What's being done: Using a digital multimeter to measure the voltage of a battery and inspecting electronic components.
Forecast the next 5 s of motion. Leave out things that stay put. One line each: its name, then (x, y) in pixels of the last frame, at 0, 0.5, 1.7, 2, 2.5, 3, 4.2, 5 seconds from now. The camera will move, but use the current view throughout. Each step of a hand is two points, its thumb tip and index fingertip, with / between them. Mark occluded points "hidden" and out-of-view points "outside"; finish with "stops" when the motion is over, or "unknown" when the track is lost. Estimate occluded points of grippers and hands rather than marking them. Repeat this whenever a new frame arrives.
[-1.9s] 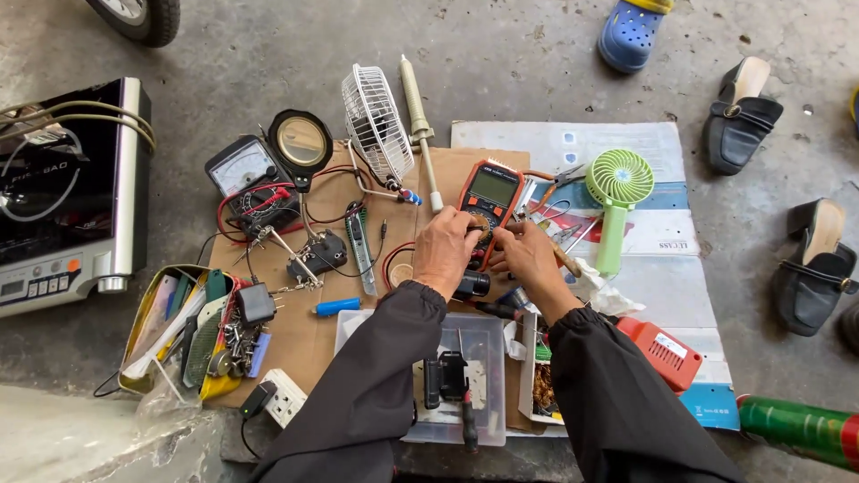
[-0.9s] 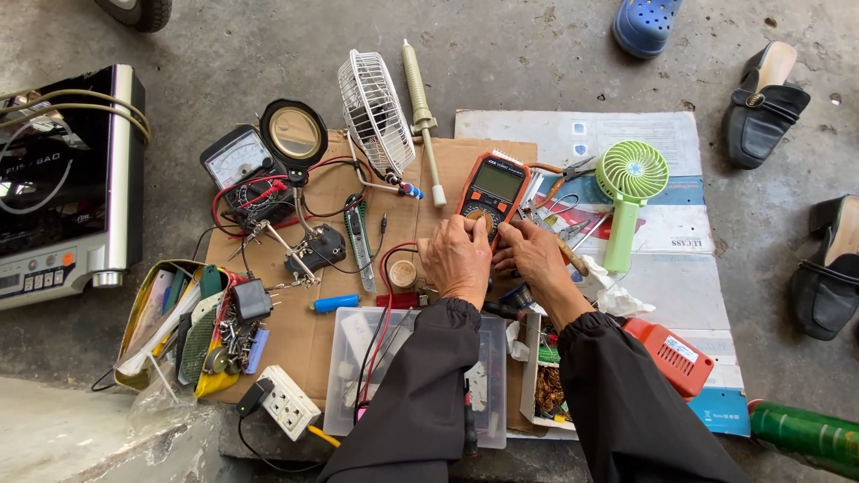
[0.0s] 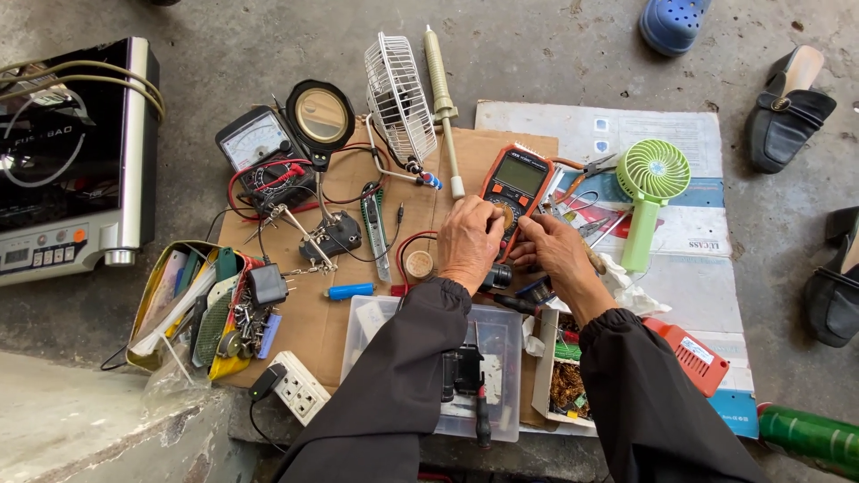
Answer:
red multimeter probe: hidden hidden hidden hidden (436, 462) hidden hidden outside
black multimeter probe: hidden hidden outside outside outside outside outside (488, 476)
orange multimeter's rotary dial: (499, 217) (501, 217) (522, 207) stops
left hand: (502, 223)/(498, 221) (500, 218)/(499, 222) (330, 272)/(342, 282) (352, 439)/(408, 471) (426, 469)/(397, 439) (445, 461)/(429, 435) (439, 450)/(420, 438) outside
right hand: (526, 217)/(524, 219) (526, 217)/(522, 219) (594, 176)/(584, 168) (622, 331)/(598, 287) outside outside/(558, 469) outside/(551, 479) outside

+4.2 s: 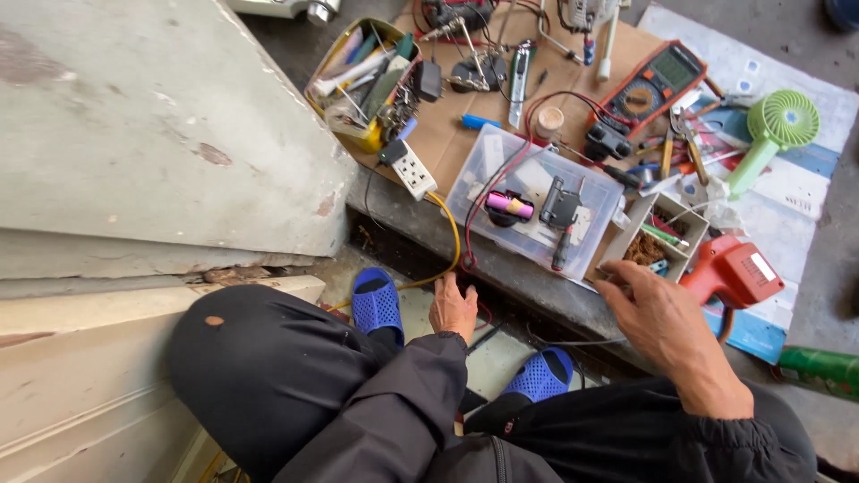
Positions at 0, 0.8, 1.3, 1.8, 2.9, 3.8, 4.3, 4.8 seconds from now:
red multimeter probe: hidden (488, 323) (519, 267) (481, 291) (435, 229) (435, 202) (443, 207) (442, 211)
black multimeter probe: (483, 337) (513, 311) (579, 341) (547, 334) (552, 277) (577, 253) (566, 253) (567, 252)
left hand: (471, 289)/(457, 278) (421, 271)/(441, 274) (436, 291)/(413, 278) (477, 309)/(496, 281) (460, 237)/(459, 223) (463, 197)/(466, 190) (472, 188)/(471, 180) (466, 186)/(468, 183)
right hand: (601, 288)/(604, 273) (532, 306)/(498, 297) (535, 319)/(520, 296) (503, 331)/(485, 322) (543, 306)/(562, 285) (567, 224)/(572, 214) (549, 215)/(555, 211) (543, 210)/(548, 208)

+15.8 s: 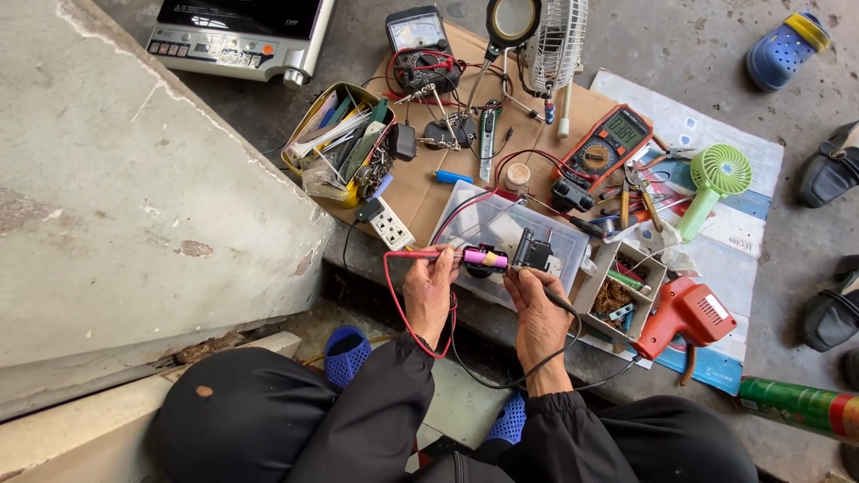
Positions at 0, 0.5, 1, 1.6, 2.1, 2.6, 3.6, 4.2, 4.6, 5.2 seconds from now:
red multimeter probe: (427, 255) (424, 255) (414, 255) (417, 261) (467, 363) (460, 371) (445, 386) stops
black multimeter probe: (552, 295) (554, 295) (558, 296) (555, 301) hidden hidden hidden (480, 397) stops
thin black charger cable with plug: hidden hidden hidden hidden hidden hidden (374, 293) (428, 307) (435, 278) (457, 250)
left hand: (450, 250)/(451, 246) (447, 250)/(449, 246) (443, 250)/(446, 247) (444, 252)/(446, 245) (453, 351)/(452, 353) (439, 389)/(438, 382) (384, 289)/(383, 293) (414, 292)/(427, 295) (439, 273)/(433, 266) (472, 249)/(473, 251)
right hand: (525, 273)/(526, 273) (523, 274)/(526, 274) (519, 274)/(523, 273) (521, 280)/(522, 278) (490, 376)/(482, 354) (470, 405)/(467, 394) (453, 382)/(456, 361) (478, 324)/(474, 312) (512, 283)/(511, 291) (503, 247)/(508, 264)

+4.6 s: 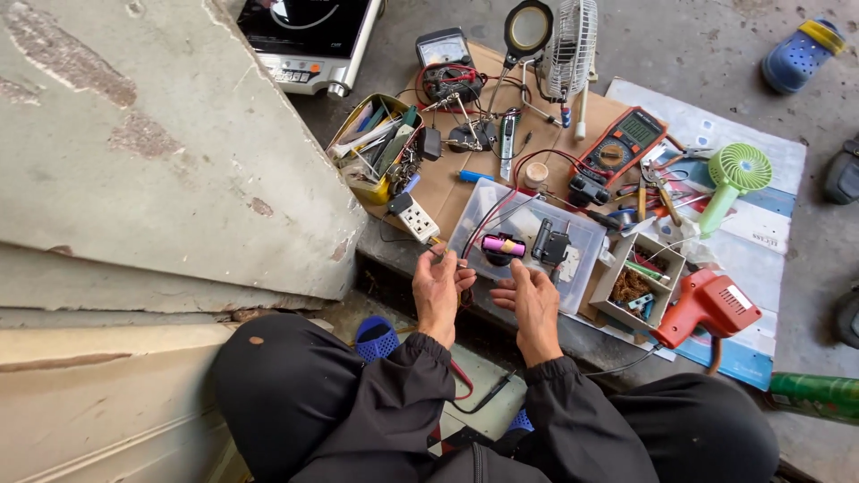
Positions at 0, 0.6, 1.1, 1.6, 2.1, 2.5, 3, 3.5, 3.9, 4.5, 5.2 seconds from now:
headlamp with pink battery: (503, 248) (500, 243) (495, 250) (490, 246) (494, 249) (489, 244) (490, 244) (487, 246) (485, 245) (492, 242) (497, 248)
thin black charger cable with plug: (446, 258) (466, 236) (459, 261) (465, 265) (452, 247) (445, 222) (453, 225) (452, 230) (451, 233) (464, 235) (472, 244)
left hand: (450, 251)/(445, 248) (480, 233)/(482, 237) (479, 259)/(484, 266) (489, 269)/(488, 271) (466, 240)/(465, 241) (455, 221)/(457, 211) (469, 224)/(468, 222) (464, 228)/(463, 229) (464, 230)/(464, 232) (459, 246)/(462, 247) (425, 268)/(428, 264)
right hand: (517, 260)/(517, 272) (509, 231)/(515, 251) (501, 242)/(506, 246) (491, 242)/(497, 239) (501, 242)/(498, 240) (509, 235)/(496, 246) (501, 238)/(490, 248) (497, 241)/(492, 235) (491, 237)/(490, 231) (495, 236)/(504, 230) (498, 243)/(507, 238)

